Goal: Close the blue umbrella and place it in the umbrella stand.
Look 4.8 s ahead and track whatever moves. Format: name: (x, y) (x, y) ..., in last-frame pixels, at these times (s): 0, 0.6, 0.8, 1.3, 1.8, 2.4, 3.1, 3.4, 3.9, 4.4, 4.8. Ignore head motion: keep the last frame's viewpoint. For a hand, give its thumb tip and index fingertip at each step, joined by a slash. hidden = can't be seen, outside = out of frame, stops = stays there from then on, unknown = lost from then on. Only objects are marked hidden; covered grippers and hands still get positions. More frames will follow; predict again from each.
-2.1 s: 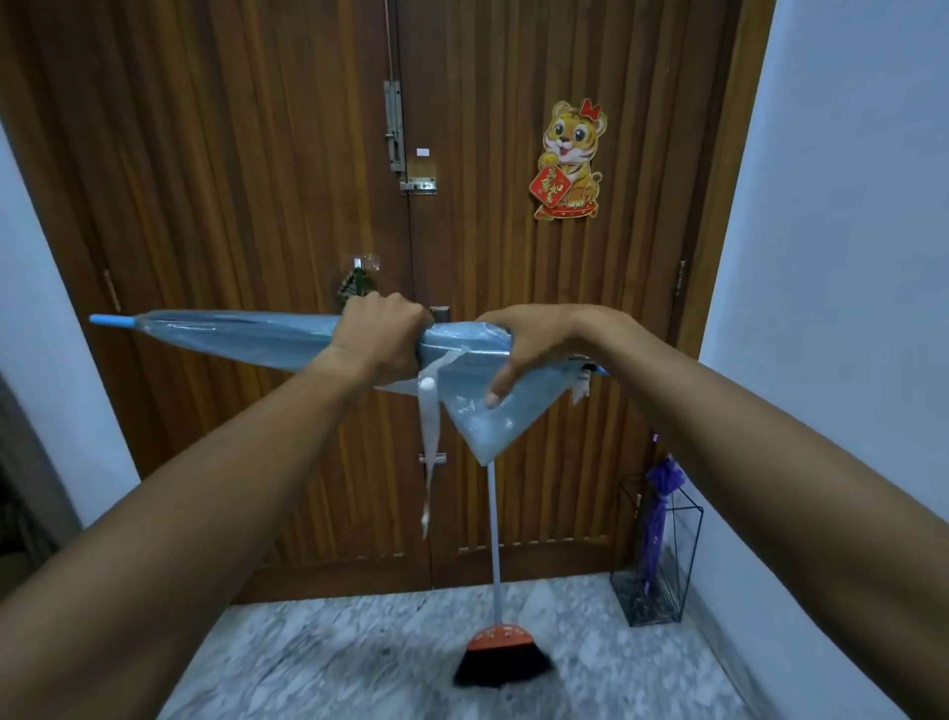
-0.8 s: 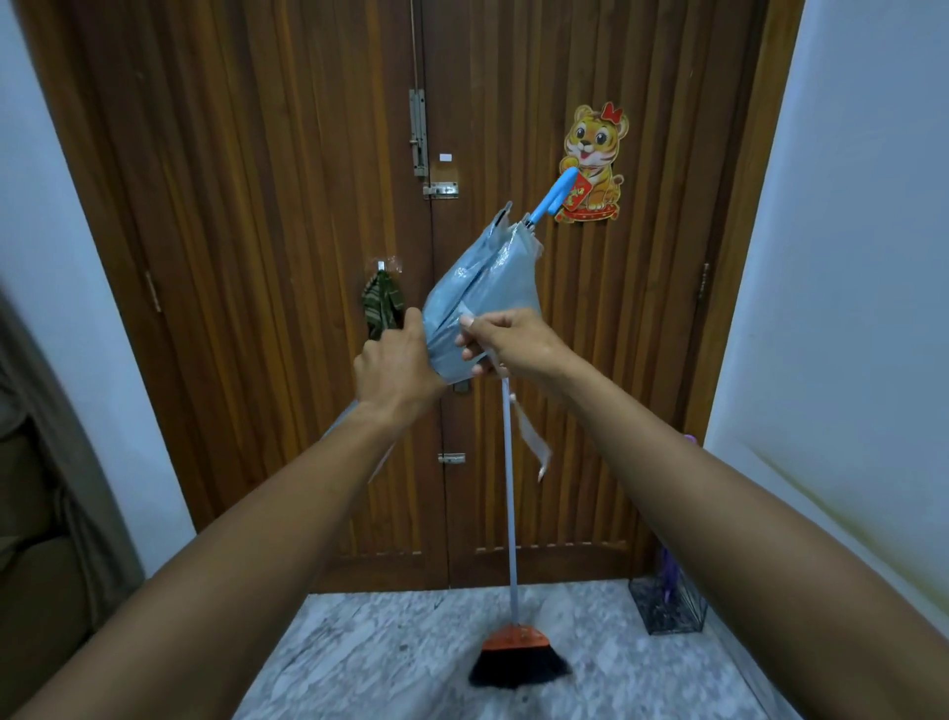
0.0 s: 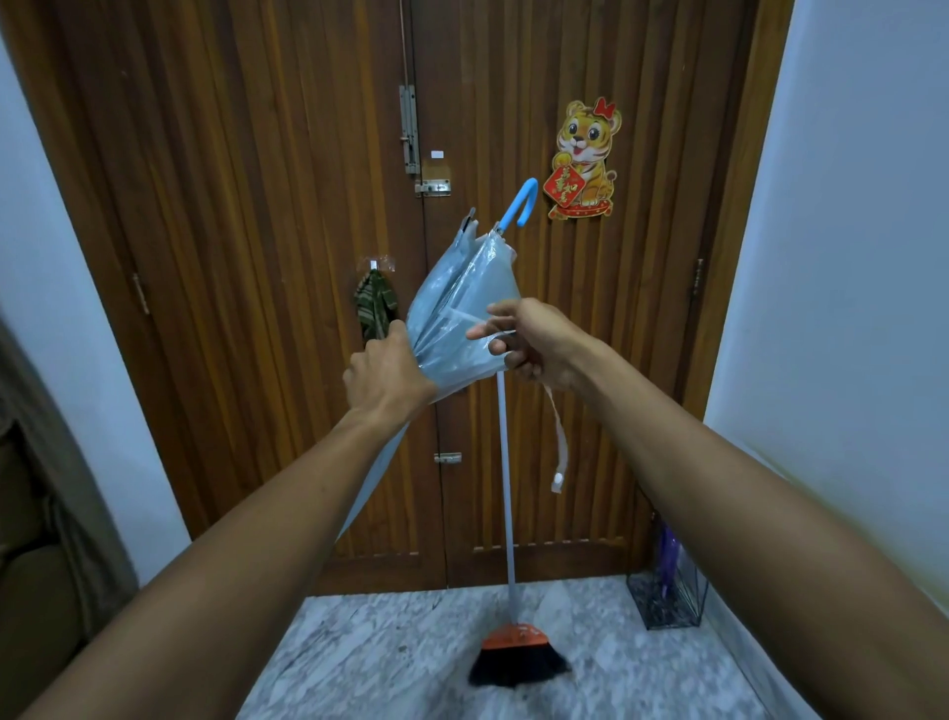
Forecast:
blue translucent umbrella: (434, 356) (415, 406) (420, 405) (443, 414) (466, 417) (431, 435) (442, 427) (464, 424) (409, 440) (422, 440) (467, 432)
left hand: (422, 381)/(405, 346) (434, 382)/(418, 354) (446, 382)/(442, 355) (461, 389)/(491, 371) (479, 377)/(464, 358) (454, 413)/(451, 389) (454, 391)/(507, 371) (517, 410)/(486, 361) (433, 408)/(434, 394) (453, 416)/(464, 391) (472, 402)/(514, 420)
right hand: (488, 317)/(472, 337) (476, 345)/(487, 347) (480, 333)/(518, 353) (484, 321)/(481, 328) (479, 328)/(489, 319) (467, 353)/(511, 375) (480, 329)/(467, 347) (452, 344)/(465, 333) (462, 355)/(479, 376) (469, 344)/(466, 360) (466, 351)/(463, 341)

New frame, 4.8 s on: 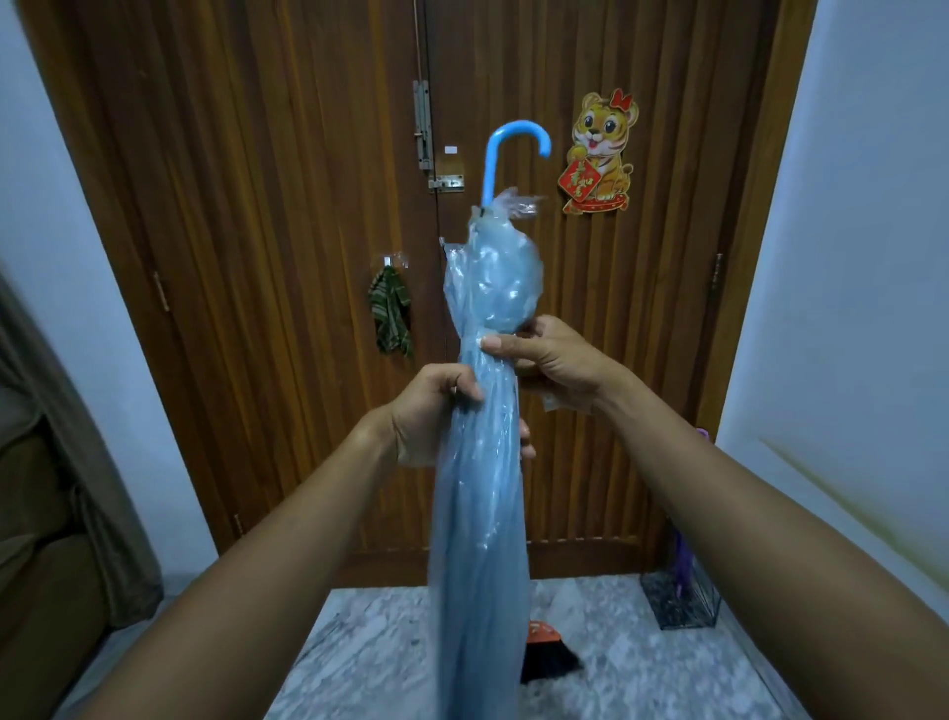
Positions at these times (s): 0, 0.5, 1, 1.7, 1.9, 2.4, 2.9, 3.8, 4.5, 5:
blue translucent umbrella: (482, 430) (455, 417) (447, 417) (481, 425) (465, 423) (457, 424) (454, 418) (450, 404) (440, 396) (440, 386)
left hand: (488, 401)/(530, 419) (478, 413)/(476, 400) (467, 403)/(473, 393) (520, 404)/(515, 396) (499, 408)/(492, 401) (476, 417)/(510, 413) (442, 349)/(480, 368) (438, 332)/(480, 346) (437, 320)/(478, 378) (435, 316)/(467, 382)
right hand: (482, 349)/(478, 338) (483, 356)/(489, 353) (497, 343)/(506, 348) (486, 343)/(509, 347) (478, 336)/(492, 347) (486, 344)/(505, 349) (471, 347)/(469, 346) (459, 343)/(463, 346) (451, 334)/(460, 323) (442, 326)/(465, 310)

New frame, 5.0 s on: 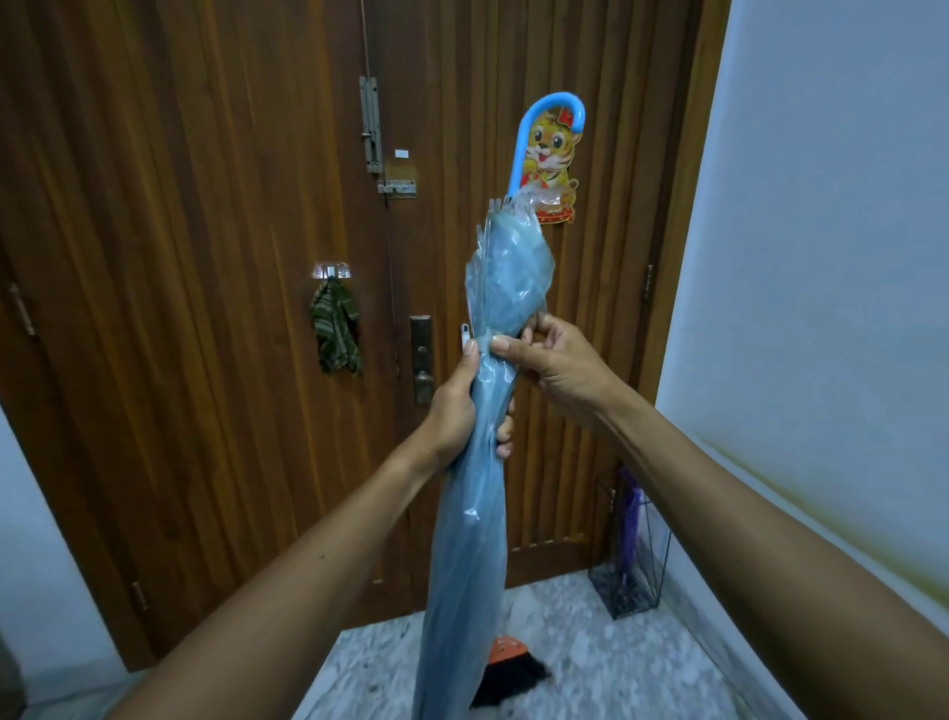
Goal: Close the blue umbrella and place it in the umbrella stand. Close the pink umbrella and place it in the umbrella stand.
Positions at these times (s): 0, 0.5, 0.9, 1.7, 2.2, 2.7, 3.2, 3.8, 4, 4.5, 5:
blue translucent umbrella: (486, 416) (488, 421) (569, 380) (667, 337) (661, 348) (649, 399) (632, 446) (625, 440) (623, 440) (628, 428) hidden
left hand: (476, 337)/(517, 409) (486, 351)/(528, 416) (553, 357)/(558, 364) (653, 324)/(649, 329) (655, 348)/(660, 354) (633, 414)/(639, 419) (615, 466)/(618, 468) (607, 455)/(608, 462) (605, 452)/(602, 459) (516, 476)/(503, 487) outside
right hand: (489, 348)/(503, 328) (501, 365)/(525, 352) (568, 350)/(572, 342) (663, 328)/(663, 318) (663, 355)/(666, 345) (646, 430)/(645, 424) (624, 477)/(624, 472) (616, 469)/(621, 465) (618, 463)/(626, 461) (522, 466)/(519, 466) outside

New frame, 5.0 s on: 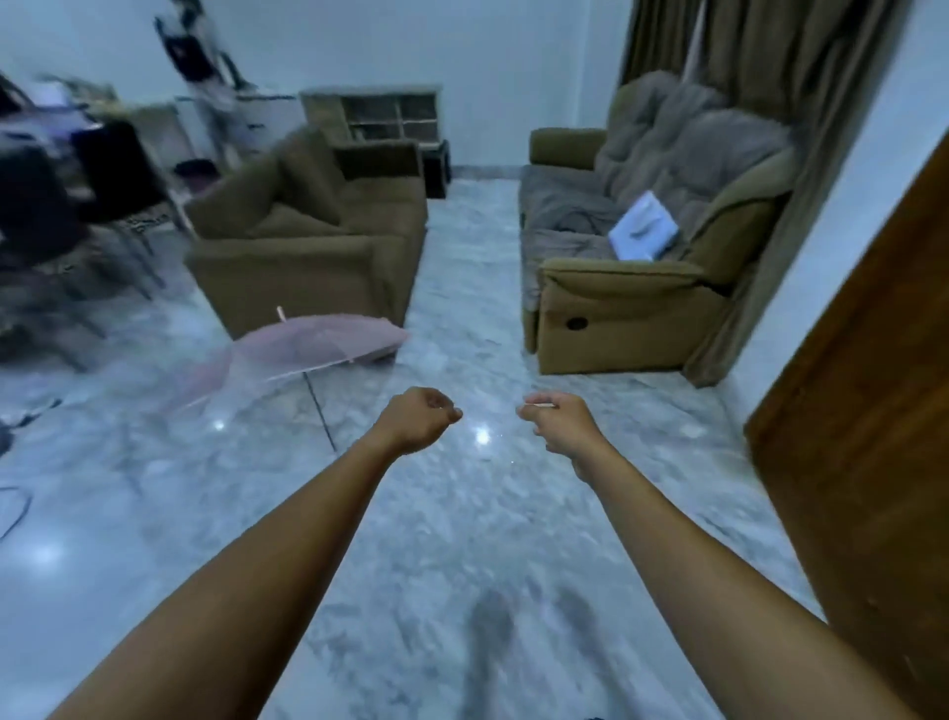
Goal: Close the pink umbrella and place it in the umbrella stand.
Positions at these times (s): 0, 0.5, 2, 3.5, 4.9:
pink translucent umbrella: (297, 361) (297, 361) (289, 349) (460, 176) (586, 420)
left hand: (461, 410)/(453, 413) (344, 338)/(341, 348) (313, 404)/(320, 406) (453, 216)/(424, 221) (575, 452)/(504, 429)
right hand: (516, 407)/(521, 403) (382, 331)/(382, 333) (313, 395)/(309, 397) (546, 243)/(547, 245) outside/(776, 550)

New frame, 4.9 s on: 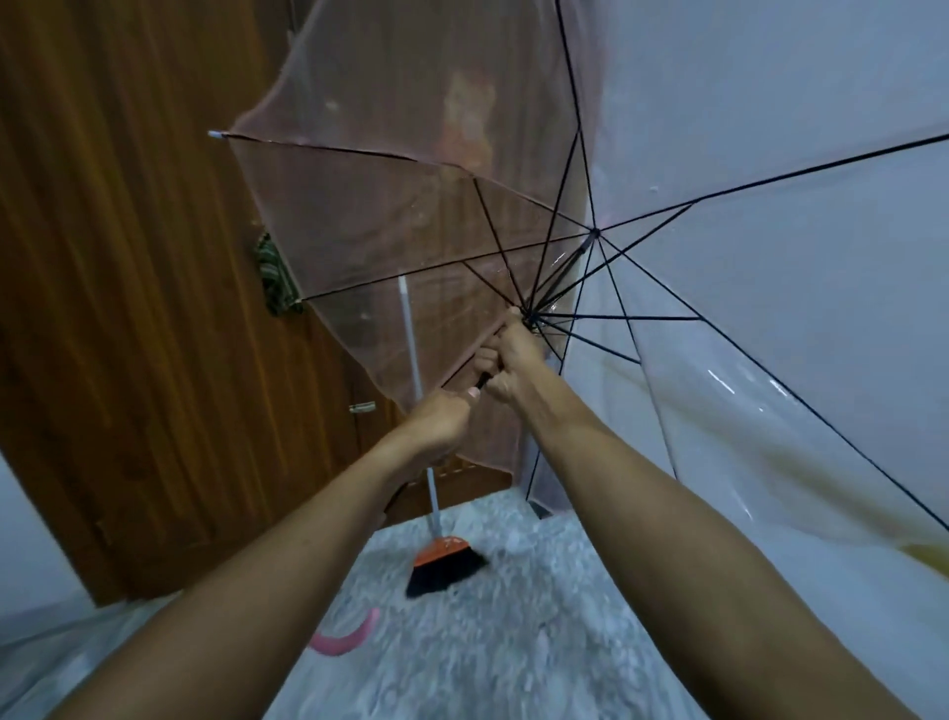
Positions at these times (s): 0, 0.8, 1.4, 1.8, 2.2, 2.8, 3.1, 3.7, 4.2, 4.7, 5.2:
pink translucent umbrella: (541, 297) (505, 234) (514, 227) (470, 256) (443, 262) (393, 203) (420, 188) (365, 250) (343, 273) (353, 251) (369, 256)
left hand: (473, 387)/(466, 419) (431, 358)/(422, 387) (426, 363)/(422, 398) (425, 343)/(437, 380) (409, 339)/(430, 365) (373, 298)/(396, 331) (399, 289)/(399, 339) (410, 268)/(409, 305) (380, 305)/(375, 302) (387, 318)/(386, 297) (372, 331)/(393, 312)
right hand: (507, 311)/(499, 336) (478, 254)/(472, 273) (486, 253)/(483, 257) (440, 283)/(422, 303) (420, 312)/(396, 322) (397, 193)/(430, 231) (391, 237)/(408, 235) (369, 325)/(365, 318) (401, 290)/(396, 291) (395, 278)/(398, 297) (402, 286)/(422, 296)

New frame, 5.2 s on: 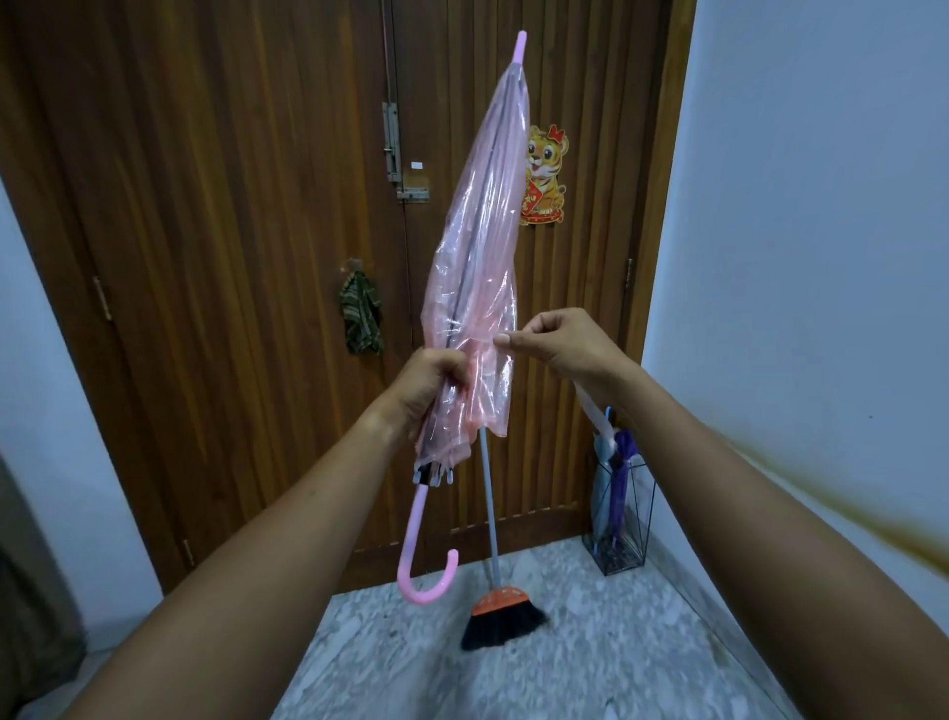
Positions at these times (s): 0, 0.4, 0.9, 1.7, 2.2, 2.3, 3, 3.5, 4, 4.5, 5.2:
pink translucent umbrella: (470, 312) (506, 324) (499, 350) (433, 417) (420, 410) (420, 406) (447, 404) (469, 409) (410, 425) (441, 425) (420, 422)
left hand: (472, 385)/(488, 365) (483, 386)/(522, 357) (486, 392)/(452, 326) (452, 420)/(450, 416) (460, 408)/(458, 408) (454, 412)/(463, 409) (478, 411)/(459, 398) (500, 419)/(474, 367) (423, 414)/(432, 397) (444, 402)/(501, 402) (447, 420)/(447, 397)
right hand: (500, 341)/(518, 350) (508, 335)/(502, 327) (517, 381)/(513, 361) (481, 352)/(496, 344) (477, 365)/(480, 370) (478, 362)/(481, 364) (473, 344)/(468, 349) (455, 361)/(470, 347) (450, 347)/(485, 370) (461, 344)/(459, 350) (457, 353)/(467, 372)

